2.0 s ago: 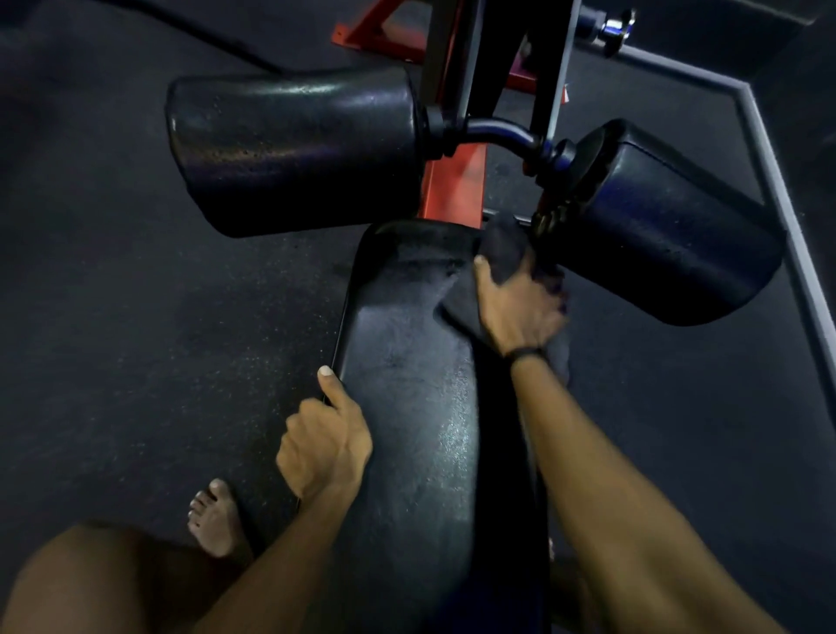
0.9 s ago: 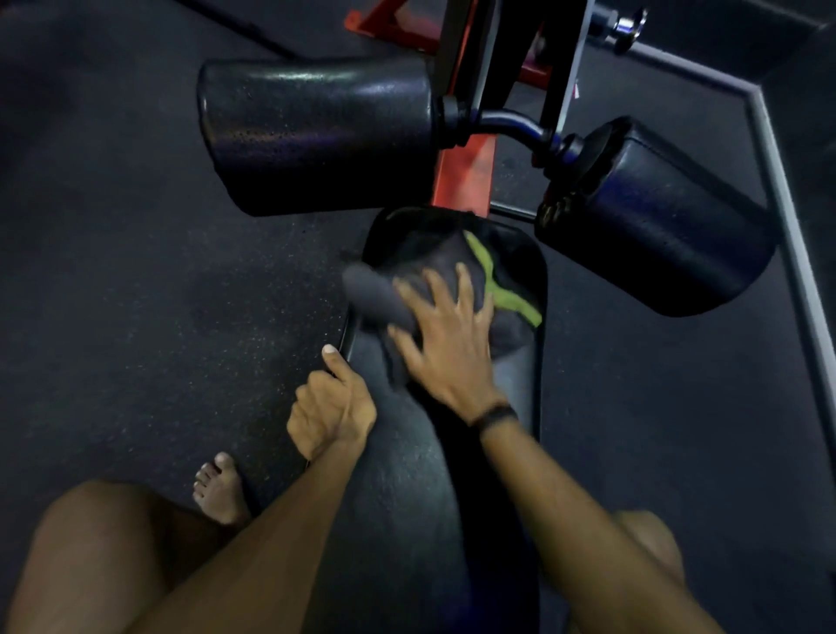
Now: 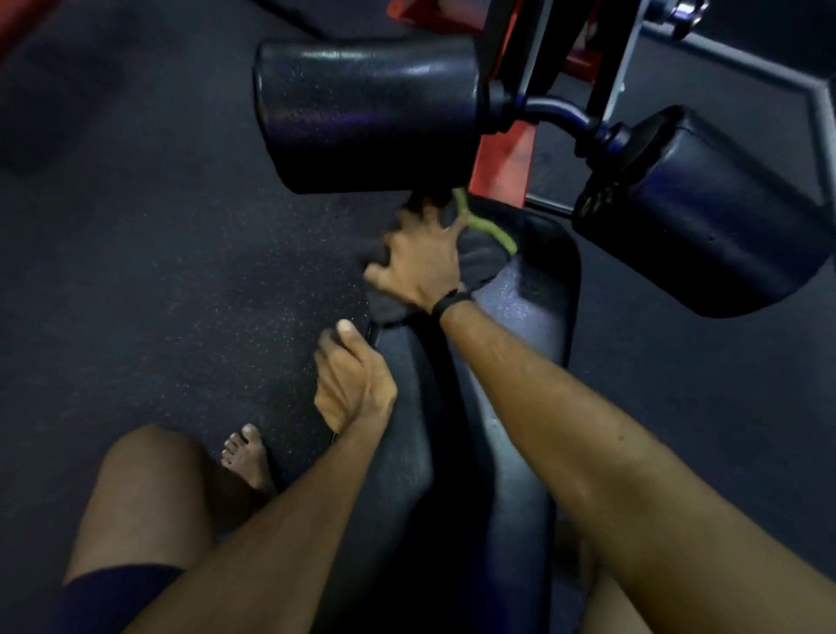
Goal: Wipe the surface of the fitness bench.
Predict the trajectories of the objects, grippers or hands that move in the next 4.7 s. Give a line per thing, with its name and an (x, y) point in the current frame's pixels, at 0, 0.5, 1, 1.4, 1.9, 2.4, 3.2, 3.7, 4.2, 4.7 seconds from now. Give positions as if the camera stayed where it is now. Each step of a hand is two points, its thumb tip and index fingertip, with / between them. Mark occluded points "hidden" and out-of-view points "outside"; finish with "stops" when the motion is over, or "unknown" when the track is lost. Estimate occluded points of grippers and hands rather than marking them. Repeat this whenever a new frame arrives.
grey cloth with green trim: (438, 255) (427, 410) (459, 246) (498, 224) (537, 304) (540, 325) (515, 275) (531, 305) (416, 379) (457, 503)
left hand: (340, 323)/(335, 333) (270, 347)/(259, 335) (372, 316)/(346, 311) (371, 318)/(344, 309) (372, 316)/(346, 310) (367, 313)/(331, 297) (373, 309)/(330, 291) (374, 310)/(334, 290) (309, 339)/(319, 330) (304, 359)/(293, 336)
right hand: (369, 267)/(390, 251) (341, 465)/(352, 411) (396, 235)/(416, 209) (439, 193)/(473, 198) (502, 284)/(558, 269) (517, 293)/(557, 281) (468, 257)/(493, 240) (489, 280)/(516, 264) (340, 377)/(375, 357) (400, 525)/(424, 473)

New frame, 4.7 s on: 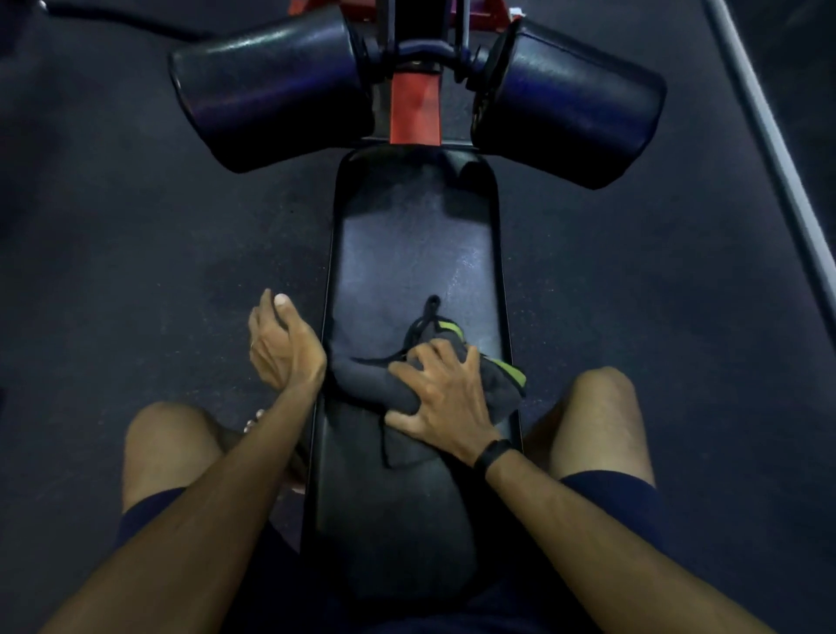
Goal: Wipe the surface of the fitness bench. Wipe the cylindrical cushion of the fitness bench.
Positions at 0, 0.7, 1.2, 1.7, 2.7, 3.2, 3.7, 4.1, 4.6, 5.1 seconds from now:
grey cloth with green trim: (428, 382) (430, 209) (431, 204) (385, 180) (241, 67) (224, 50) (307, 35) (276, 36) (313, 27) (229, 25)
left hand: (275, 299)/(265, 290) (377, 185)/(354, 170) (379, 189)/(357, 166) (277, 124)/(262, 102) (68, 52)/(120, 68) (170, 82)/(203, 99) (155, 23)/(198, 63) (154, 33)/(195, 59) (150, 34)/(193, 65) (153, 59)/(178, 64)
right hand: (387, 408)/(398, 367) (387, 199)/(411, 189) (387, 195)/(407, 194) (343, 159)/(362, 144) (167, 52)/(201, 42) (135, 34)/(187, 47) (251, 18)/(288, 18) (191, 2)/(249, 20) (259, 7)/(295, 13) (147, 8)/(198, 28)

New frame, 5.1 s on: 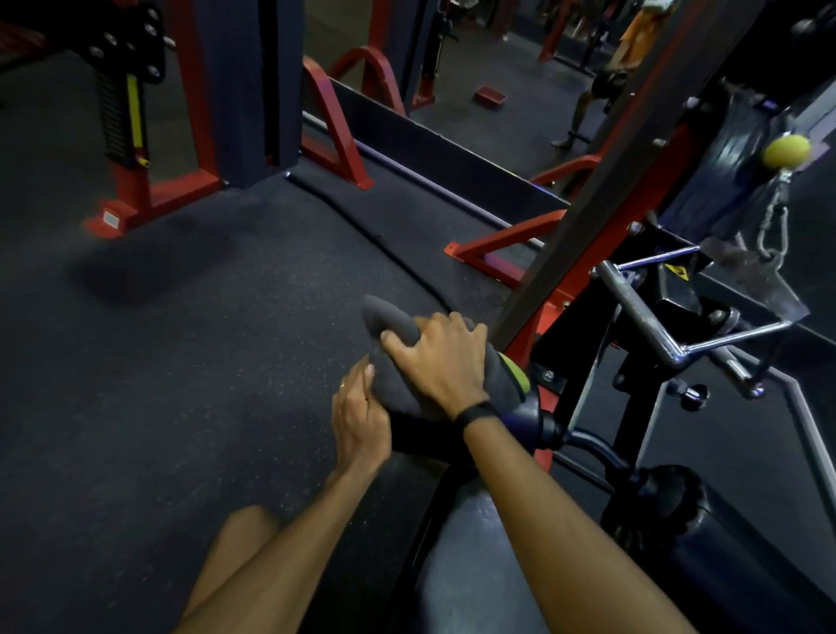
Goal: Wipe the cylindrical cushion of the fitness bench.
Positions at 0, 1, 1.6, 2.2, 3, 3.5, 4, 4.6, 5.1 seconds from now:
grey cloth with green trim: (441, 363) (440, 384) (450, 357) (507, 388) (451, 371) (512, 417) (437, 377) (537, 409) (420, 380)
left hand: (368, 366)/(379, 356) (380, 377)/(378, 360) (366, 397)/(374, 378) (359, 405)/(359, 372) (367, 355)/(383, 353) (387, 336)/(398, 354) (353, 360)/(371, 372) (383, 342)/(393, 357) (356, 397)/(354, 392)
right hand: (390, 333)/(413, 346) (392, 354)/(413, 354) (399, 322)/(427, 336) (470, 349)/(489, 362) (394, 330)/(422, 339) (468, 404)/(490, 382) (381, 333)/(411, 344) (505, 364)/(523, 374) (361, 348)/(391, 347)

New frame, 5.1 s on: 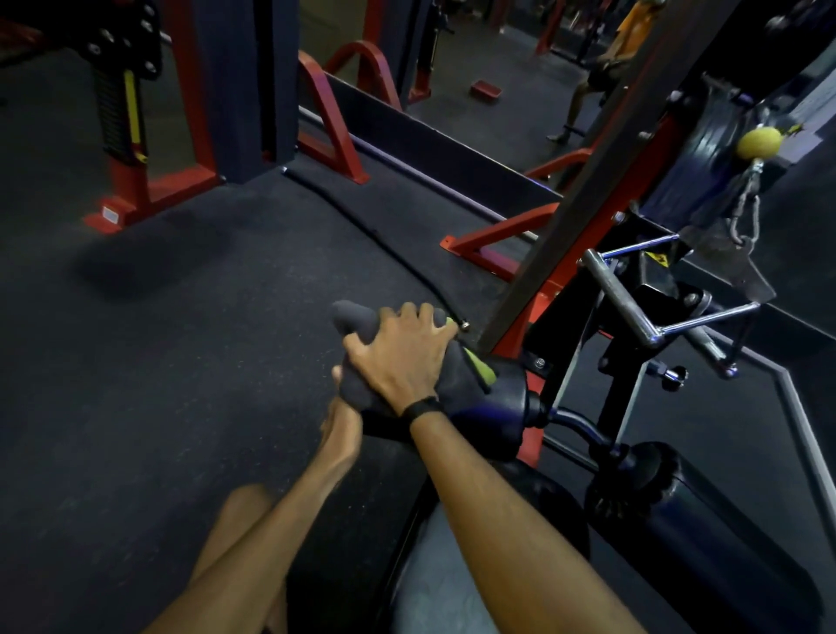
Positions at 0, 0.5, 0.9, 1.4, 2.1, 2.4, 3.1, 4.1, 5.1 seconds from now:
grey cloth with green trim: (411, 363) (512, 395) (445, 360) (481, 404) (468, 359) (418, 365) (490, 385) (511, 374) (507, 368)
left hand: (352, 382)/(350, 379) (377, 324)/(380, 340) (365, 352)/(368, 341) (373, 308)/(383, 333) (378, 345)/(377, 333) (358, 372)/(363, 354) (391, 327)/(384, 355) (372, 377)/(367, 352) (374, 329)/(379, 341)
right hand: (355, 333)/(384, 333) (490, 359)/(506, 357) (393, 321)/(419, 331) (439, 408)/(463, 372) (417, 322)/(441, 336) (367, 335)/(387, 329) (466, 342)/(485, 352) (488, 331)/(506, 342) (477, 323)/(496, 335)

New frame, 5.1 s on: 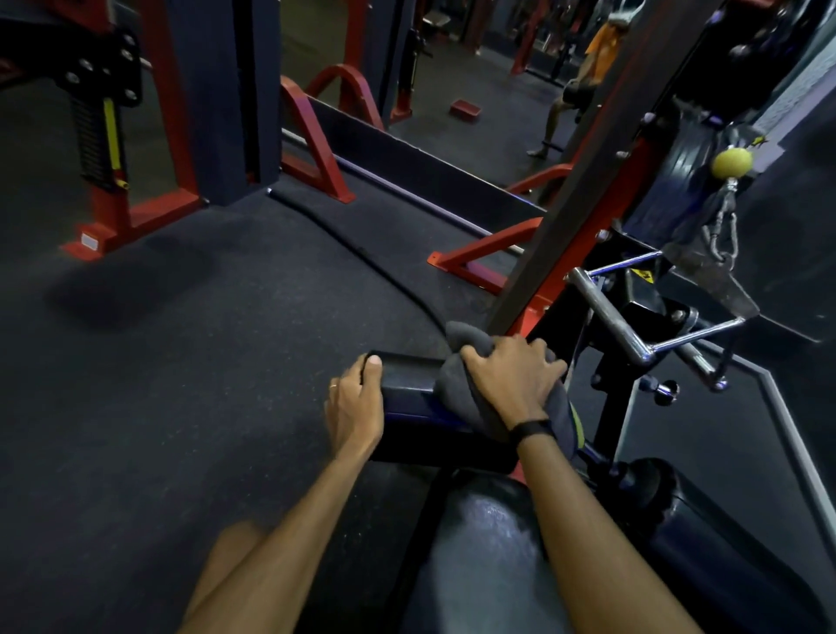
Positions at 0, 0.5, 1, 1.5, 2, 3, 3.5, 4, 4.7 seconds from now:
grey cloth with green trim: (503, 390) (430, 414) (512, 393) (425, 418) (694, 557) (800, 612) (713, 531) (798, 613) (795, 612)
left hand: (367, 356)/(373, 366) (327, 375)/(364, 375) (378, 362)/(365, 355) (331, 399)/(351, 383) (602, 469)/(576, 422) (670, 462)/(650, 467) (633, 521)/(638, 472) (691, 474)/(651, 459) (691, 470)/(659, 443)
right hand: (472, 346)/(490, 356) (371, 406)/(397, 382) (476, 347)/(495, 360) (376, 402)/(405, 392) (649, 498)/(666, 513) (809, 559)/(798, 574) (685, 473)/(687, 482) (800, 560)/(793, 575) (773, 558)/(782, 572)

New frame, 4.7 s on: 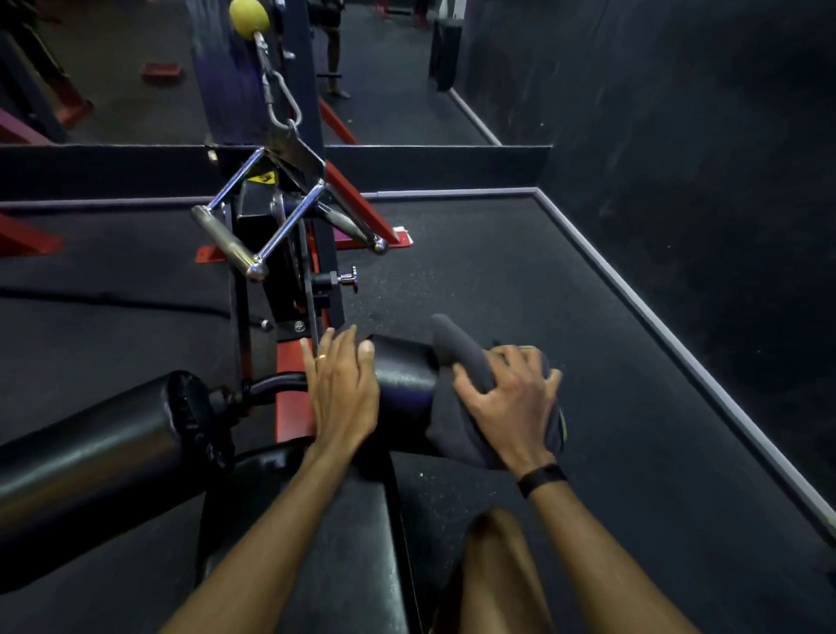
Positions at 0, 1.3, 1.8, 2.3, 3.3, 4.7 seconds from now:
grey cloth with green trim: (490, 399) (513, 386) (420, 392) (506, 385) (518, 400) (471, 368)
left hand: (365, 345)/(358, 331) (375, 354)/(372, 342) (300, 369)/(338, 360) (374, 354)/(370, 346) (380, 345)/(368, 341) (363, 383)/(360, 353)
right hand: (458, 370)/(477, 372) (493, 333)/(499, 347) (366, 373)/(395, 366) (494, 334)/(501, 352) (504, 361)/(516, 376) (426, 323)/(451, 336)

